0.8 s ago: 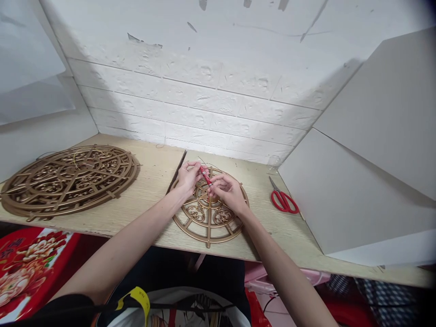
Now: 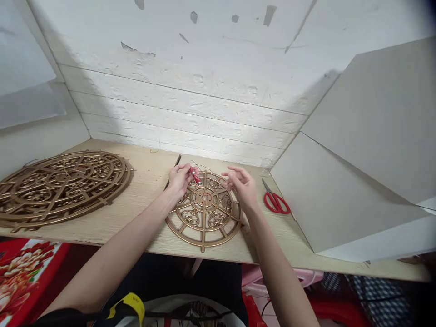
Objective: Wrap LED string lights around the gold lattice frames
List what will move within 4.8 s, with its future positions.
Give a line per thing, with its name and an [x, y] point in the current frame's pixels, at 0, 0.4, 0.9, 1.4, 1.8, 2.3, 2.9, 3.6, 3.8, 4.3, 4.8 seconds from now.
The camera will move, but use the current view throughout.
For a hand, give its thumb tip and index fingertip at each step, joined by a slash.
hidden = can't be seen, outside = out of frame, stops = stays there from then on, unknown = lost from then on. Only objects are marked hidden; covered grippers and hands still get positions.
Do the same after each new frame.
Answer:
thin gold LED light wire: [219, 176] [210, 191] [205, 202] [211, 185] [228, 174] [245, 177] [207, 186] [204, 191] [202, 191] [221, 177] [218, 178]
right hand: [228, 174]/[227, 168] [217, 194]/[212, 191] [207, 207]/[203, 207] [212, 187]/[211, 186] [234, 171]/[235, 170] [256, 166]/[258, 166] [209, 187]/[208, 180] [203, 192]/[202, 185] [201, 195]/[201, 189] [230, 172]/[227, 169] [223, 180]/[222, 177]

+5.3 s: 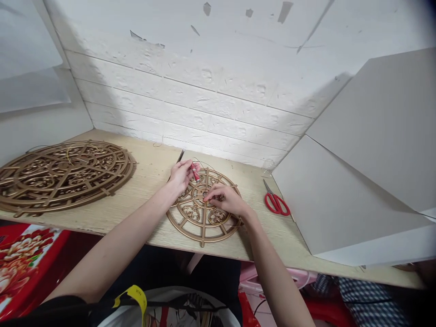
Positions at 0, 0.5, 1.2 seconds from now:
thin gold LED light wire: [205, 198] [217, 181] [224, 185]
right hand: [210, 202]/[203, 202] [218, 183]/[215, 182] [228, 185]/[224, 182]

